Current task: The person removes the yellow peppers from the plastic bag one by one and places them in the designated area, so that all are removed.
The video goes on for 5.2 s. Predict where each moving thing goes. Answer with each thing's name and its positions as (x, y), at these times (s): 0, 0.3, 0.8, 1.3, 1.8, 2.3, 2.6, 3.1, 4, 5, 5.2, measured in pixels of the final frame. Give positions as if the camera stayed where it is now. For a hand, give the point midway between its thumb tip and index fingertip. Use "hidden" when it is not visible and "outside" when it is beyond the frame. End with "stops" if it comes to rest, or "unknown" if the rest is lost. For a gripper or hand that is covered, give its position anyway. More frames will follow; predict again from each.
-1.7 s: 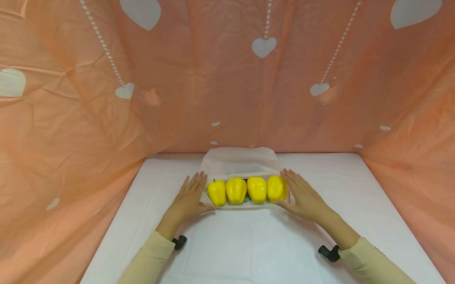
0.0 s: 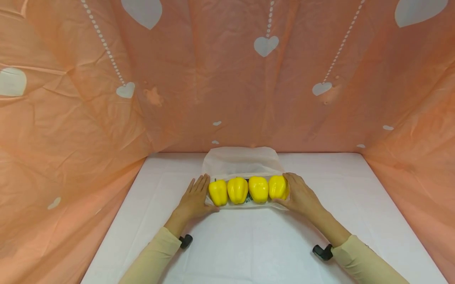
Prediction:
yellow bell pepper: (278, 188) (278, 188) (278, 187) (277, 185) (276, 185) (276, 185) (276, 185) (283, 180) (301, 169) (306, 174) (304, 175)
right hand: (277, 188) (277, 188) (278, 188) (277, 186) (276, 187) (275, 187) (275, 187) (282, 182) (302, 171) (306, 174) (304, 174)

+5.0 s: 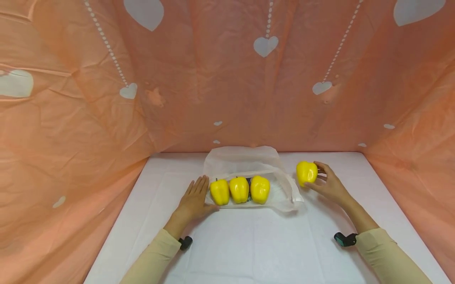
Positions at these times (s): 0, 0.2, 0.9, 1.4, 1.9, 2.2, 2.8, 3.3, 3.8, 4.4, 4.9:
right hand: (307, 173) (305, 174) (304, 174) (305, 174) (303, 173) (297, 173) (279, 180) (269, 187) (265, 189) (262, 189) (260, 189)

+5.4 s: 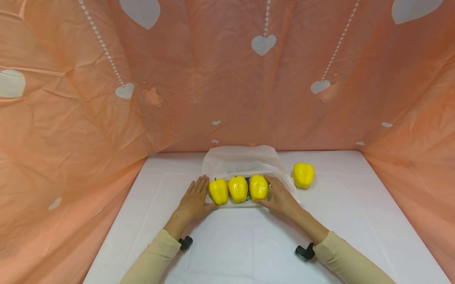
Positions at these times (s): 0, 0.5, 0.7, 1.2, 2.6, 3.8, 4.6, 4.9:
yellow bell pepper: (259, 188) (258, 188) (258, 190) (260, 188) (287, 181) (321, 173) (328, 173) (327, 176)
right hand: (258, 189) (258, 190) (259, 190) (260, 190) (288, 185) (322, 176) (328, 175) (327, 176)

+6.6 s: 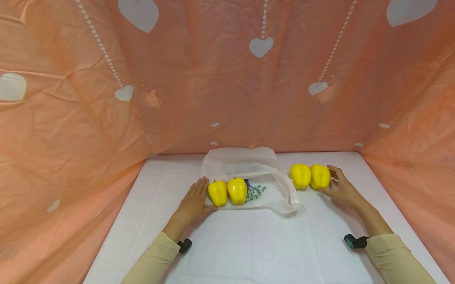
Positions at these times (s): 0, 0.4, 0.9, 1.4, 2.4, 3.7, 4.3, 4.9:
right hand: (321, 179) (324, 176) (313, 175) (293, 177) (262, 185) (241, 191) (237, 190) (237, 191)

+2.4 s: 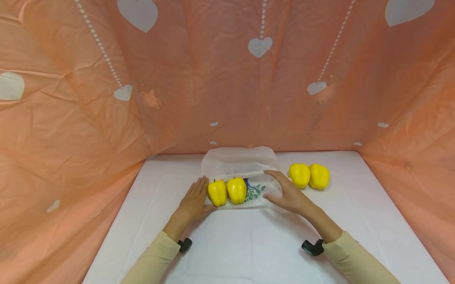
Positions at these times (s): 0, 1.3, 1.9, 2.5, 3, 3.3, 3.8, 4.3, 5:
yellow bell pepper: (236, 190) (237, 190) (236, 190) (236, 191) (238, 191) (240, 190) (248, 187) (258, 187) (275, 187)
right hand: (262, 184) (240, 191) (236, 190) (236, 191) (238, 191) (240, 190) (248, 187) (258, 188) (276, 188)

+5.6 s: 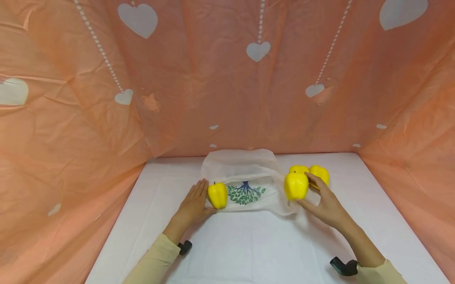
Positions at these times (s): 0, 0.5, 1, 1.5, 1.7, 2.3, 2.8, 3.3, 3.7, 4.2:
yellow bell pepper: (296, 186) (312, 184) (325, 180) (338, 175) (341, 174) (342, 176) (340, 179) stops
right hand: (299, 188) (315, 187) (328, 181) (340, 176) (343, 175) (344, 176) (341, 179) (339, 178) (340, 177) (337, 172)

